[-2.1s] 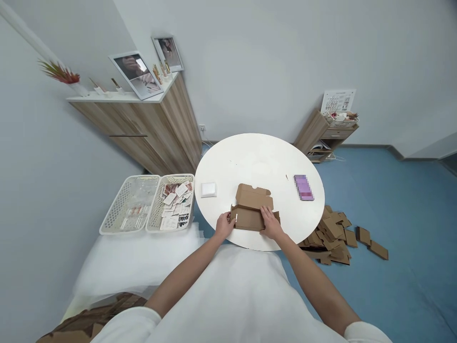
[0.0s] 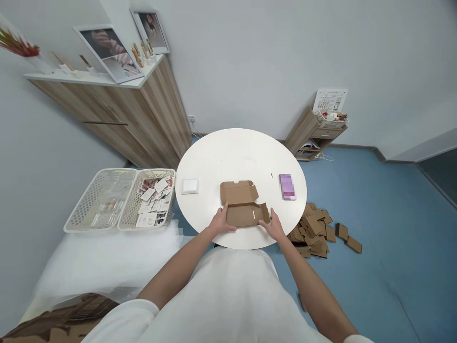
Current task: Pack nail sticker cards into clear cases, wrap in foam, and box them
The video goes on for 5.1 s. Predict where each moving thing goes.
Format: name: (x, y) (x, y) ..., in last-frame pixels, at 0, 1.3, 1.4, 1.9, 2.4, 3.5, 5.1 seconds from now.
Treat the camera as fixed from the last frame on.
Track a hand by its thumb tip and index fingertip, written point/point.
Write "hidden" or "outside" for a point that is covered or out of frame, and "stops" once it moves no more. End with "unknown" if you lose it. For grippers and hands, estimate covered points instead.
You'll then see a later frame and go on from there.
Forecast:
brown cardboard mailer box: (241, 206) (248, 198) (249, 198) (250, 192) (252, 189) (247, 189) (250, 193)
white foam-wrapped packet: (190, 186) (190, 186) (190, 186) (190, 186) (190, 186) (199, 193) (246, 203)
left hand: (237, 230)/(228, 202) (243, 221)/(233, 211) (242, 221)/(235, 210) (244, 219)/(236, 205) (221, 213)/(214, 204) (193, 199)/(193, 192) (237, 212)/(237, 206)
right hand: (261, 219)/(273, 207) (263, 214)/(264, 209) (263, 214)/(263, 209) (264, 213)/(265, 204) (255, 211)/(255, 206) (206, 197)/(208, 192) (260, 212)/(261, 204)

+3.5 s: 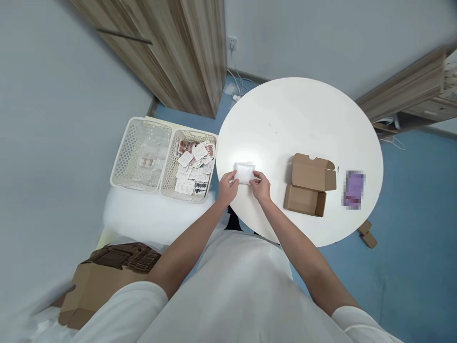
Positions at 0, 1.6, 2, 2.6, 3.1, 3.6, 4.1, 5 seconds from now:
brown cardboard mailer box: (308, 187) (305, 188) (299, 190) (304, 191) (299, 211) (291, 208) stops
white foam-wrapped packet: (244, 173) (304, 206) (304, 206) (304, 206) hidden hidden hidden hidden
left hand: (237, 179)/(237, 170) (284, 206)/(285, 197) (280, 178)/(273, 175) (283, 175)/(287, 176) (286, 205)/(281, 194) (276, 220)/(277, 205) (278, 224)/(277, 200) (281, 206)/(279, 191)
right hand: (251, 180)/(253, 172) (310, 213)/(311, 202) (326, 195)/(319, 189) (340, 189)/(320, 181) (329, 216)/(314, 203) (299, 224)/(301, 210) (303, 227)/(308, 211) (318, 216)/(312, 206)

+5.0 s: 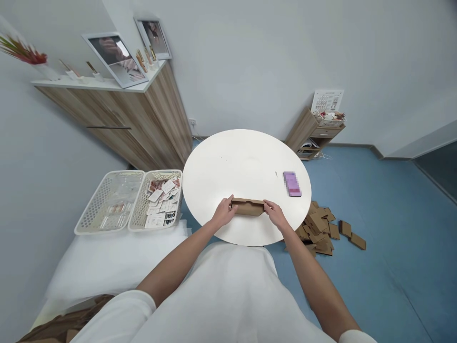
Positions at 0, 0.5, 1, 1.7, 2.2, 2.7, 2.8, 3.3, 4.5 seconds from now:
brown cardboard mailer box: (248, 207) (245, 207) (251, 206) (253, 211) (307, 217) (361, 222) (361, 219) (350, 213) hidden
left hand: (236, 206)/(234, 197) (232, 205)/(230, 199) (237, 215)/(237, 204) (246, 217)/(239, 206) (303, 225)/(291, 205) (355, 225)/(341, 208) (354, 225)/(341, 208) (312, 219)/(305, 208) (231, 221)/(227, 216)
right hand: (265, 204)/(262, 201) (261, 207)/(260, 202) (265, 217)/(266, 206) (263, 216)/(267, 208) (319, 226)/(321, 222) (368, 236)/(374, 238) (363, 236)/(370, 238) (326, 224)/(327, 217) (249, 206)/(245, 199)

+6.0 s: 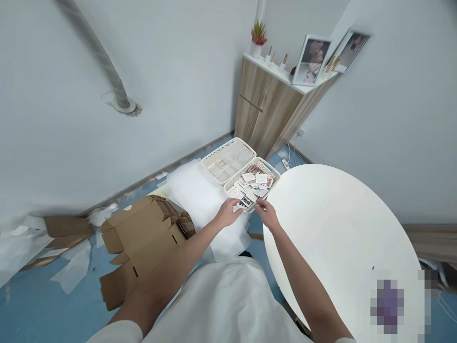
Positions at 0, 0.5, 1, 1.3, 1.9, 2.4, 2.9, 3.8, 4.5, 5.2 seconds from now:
pink patterned nail sticker card: hidden (248, 175) (249, 175) (252, 186) (260, 225) (305, 271) (348, 287) (346, 285) (354, 294) (330, 276)
right hand: (256, 206)/(255, 201) (250, 182)/(251, 179) (247, 183)/(248, 181) (250, 185)/(248, 182) (253, 245)/(248, 234) (321, 282)/(319, 268) (360, 291)/(351, 279) (352, 291)/(347, 280) (356, 300)/(352, 283) (324, 288)/(330, 265)

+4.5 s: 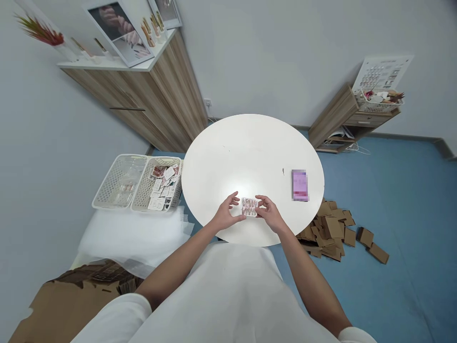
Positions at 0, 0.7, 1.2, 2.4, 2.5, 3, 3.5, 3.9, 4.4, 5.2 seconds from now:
pink patterned nail sticker card: (249, 207) (235, 208) (205, 203) (195, 190) (194, 189) (194, 187) (193, 186) stops
left hand: (245, 216)/(239, 194) (234, 218)/(231, 200) (201, 212)/(199, 197) (191, 201)/(189, 188) (191, 198)/(189, 186) (191, 197)/(189, 184) (190, 201)/(187, 188) (192, 215)/(190, 204) (185, 235)/(184, 224) (123, 235)/(121, 224)
right hand: (257, 208)/(256, 198) (241, 217)/(242, 197) (209, 211)/(210, 194) (195, 199)/(202, 186) (194, 196)/(202, 184) (193, 196)/(200, 184) (192, 200)/(201, 185) (208, 210)/(212, 197) (201, 225)/(200, 220) (136, 219)/(138, 212)

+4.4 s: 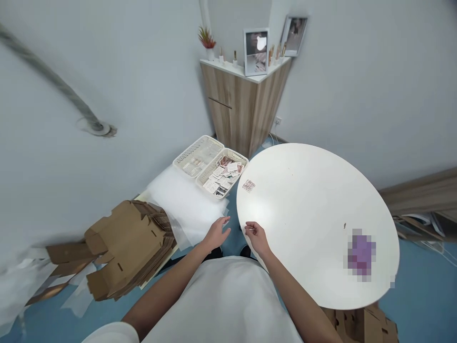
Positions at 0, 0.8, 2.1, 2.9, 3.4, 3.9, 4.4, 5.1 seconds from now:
clear plastic case: hidden hidden (192, 164) (216, 208) (261, 232) (306, 247) (311, 244) (309, 241)
left hand: (230, 229)/(231, 218) (189, 199)/(190, 189) (191, 171)/(192, 165) (214, 203)/(216, 192) (255, 233)/(256, 226) (299, 241)/(295, 236) (306, 243)/(300, 240) (297, 252)/(308, 226)
right hand: (247, 230)/(246, 225) (203, 192)/(205, 187) (195, 166)/(194, 163) (218, 201)/(221, 194) (269, 241)/(275, 236) (319, 256)/(317, 248) (325, 251)/(325, 240) (321, 252)/(321, 242)

